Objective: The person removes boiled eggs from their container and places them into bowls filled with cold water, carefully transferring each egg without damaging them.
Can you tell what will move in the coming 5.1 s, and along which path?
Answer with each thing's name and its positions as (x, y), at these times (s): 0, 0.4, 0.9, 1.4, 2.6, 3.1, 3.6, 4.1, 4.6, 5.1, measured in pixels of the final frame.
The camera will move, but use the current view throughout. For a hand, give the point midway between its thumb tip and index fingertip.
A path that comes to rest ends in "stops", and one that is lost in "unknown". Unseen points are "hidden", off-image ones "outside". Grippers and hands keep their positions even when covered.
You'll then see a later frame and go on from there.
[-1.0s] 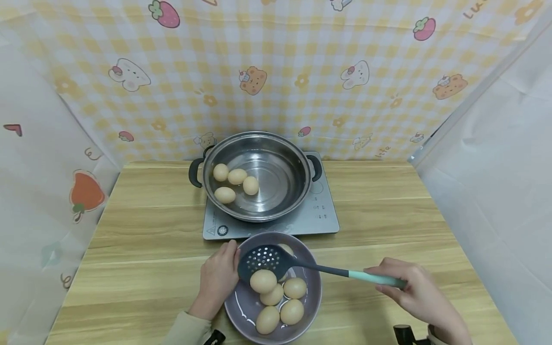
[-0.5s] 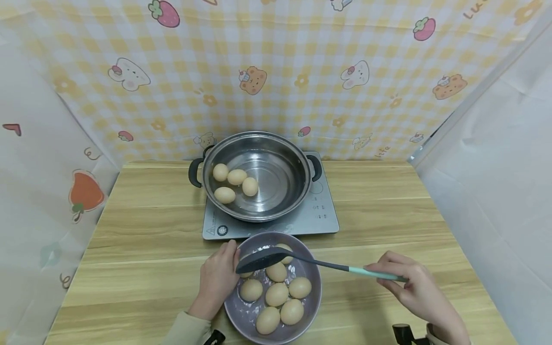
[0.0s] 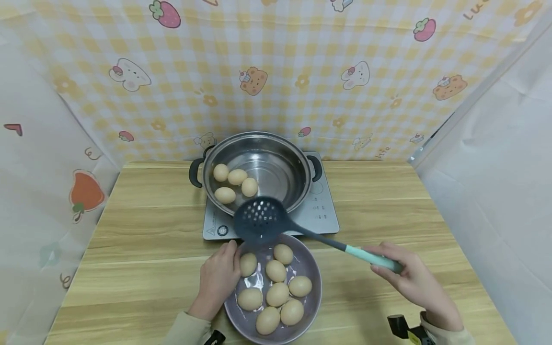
slotted spoon with mint handle: (316, 237) (296, 200) (269, 194) (271, 199) (283, 215) (303, 211) (326, 225) (326, 247) (321, 257) (321, 256)
light brown egg: (225, 195) (225, 195) (225, 195) (225, 195) (244, 200) (265, 199) (282, 215) (280, 247) (276, 260) (258, 283)
light brown egg: (249, 187) (249, 188) (249, 191) (258, 178) (271, 173) stops
right hand: (365, 261) (336, 234) (306, 225) (304, 228) (318, 234) (343, 234) (373, 247) (377, 263) (371, 271) (371, 271)

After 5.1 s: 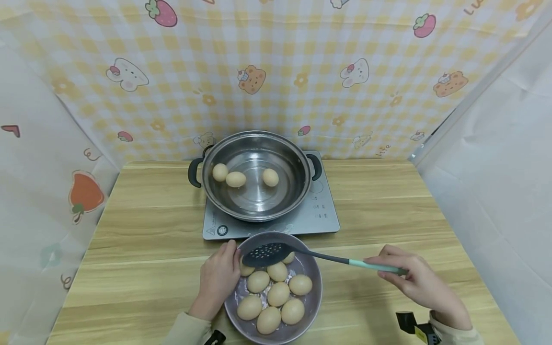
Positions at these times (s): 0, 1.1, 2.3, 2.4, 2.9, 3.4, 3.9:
slotted spoon with mint handle: (321, 256) (318, 183) (297, 215) (296, 215) (294, 214) (293, 215) (308, 218)
light brown egg: (271, 177) (271, 177) (256, 211) (256, 211) (250, 207) (248, 205) (261, 204)
right hand: (371, 271) (354, 217) (336, 238) (335, 239) (334, 239) (331, 239) (347, 242)

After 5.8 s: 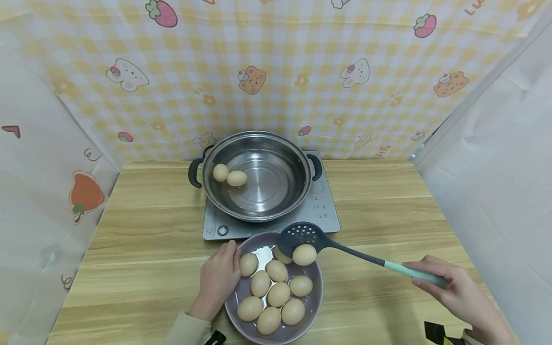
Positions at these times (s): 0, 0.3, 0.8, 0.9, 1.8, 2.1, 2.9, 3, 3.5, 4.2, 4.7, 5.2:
slotted spoon with mint handle: (355, 253) (355, 252) (355, 246) (353, 243) (296, 186) (287, 188) (272, 206) (271, 210) (277, 215) (285, 213) (310, 207) (335, 217)
light brown egg: (304, 254) (304, 256) (297, 266) stops
light brown egg: (236, 178) (236, 178) (236, 178) (236, 178) (236, 178) (235, 180) (231, 202) (233, 205) (242, 207) (244, 202) (266, 195) (286, 206)
light brown egg: (221, 172) (221, 172) (221, 172) (221, 172) (221, 172) (221, 172) (218, 180) (219, 180) (228, 189) stops
right hand: (409, 278) (408, 277) (407, 271) (405, 267) (328, 217) (317, 217) (307, 234) (307, 236) (313, 242) (324, 236) (355, 233) (384, 244)

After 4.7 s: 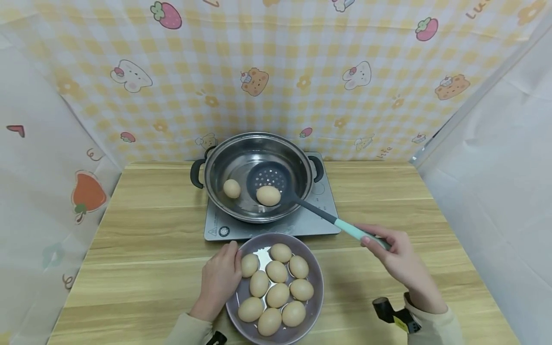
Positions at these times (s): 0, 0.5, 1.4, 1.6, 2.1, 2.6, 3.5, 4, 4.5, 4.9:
slotted spoon with mint handle: (312, 208) (336, 218) (328, 241) (325, 244) (324, 229) (310, 202) (285, 207) (278, 216) (281, 216) (287, 212)
light brown egg: (268, 196) (288, 207) (280, 241) (277, 249) (262, 256) stops
light brown egg: (231, 189) (231, 189) (231, 189) (231, 189) (231, 189) (231, 189) (234, 202) (242, 208) (243, 207) (245, 202)
right hand: (357, 234) (386, 245) (382, 267) (378, 269) (379, 257) (347, 235) (317, 236) (311, 244) (317, 241) (328, 236)

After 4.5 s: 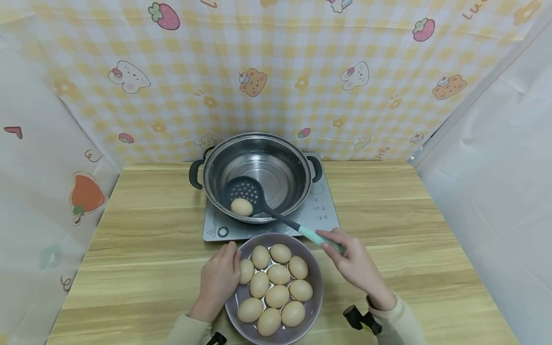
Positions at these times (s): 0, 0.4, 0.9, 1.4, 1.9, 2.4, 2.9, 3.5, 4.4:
slotted spoon with mint handle: (279, 217) (286, 212) (309, 214) (323, 225) (318, 253) (324, 260) (327, 256) (318, 244) (362, 193)
light brown egg: (241, 207) (244, 202) (261, 202) (272, 221) (267, 264) (277, 274) (276, 283) stops
right hand: (316, 241) (326, 236) (357, 237) (375, 247) (375, 266) (377, 272) (382, 271) (374, 263) (377, 224)

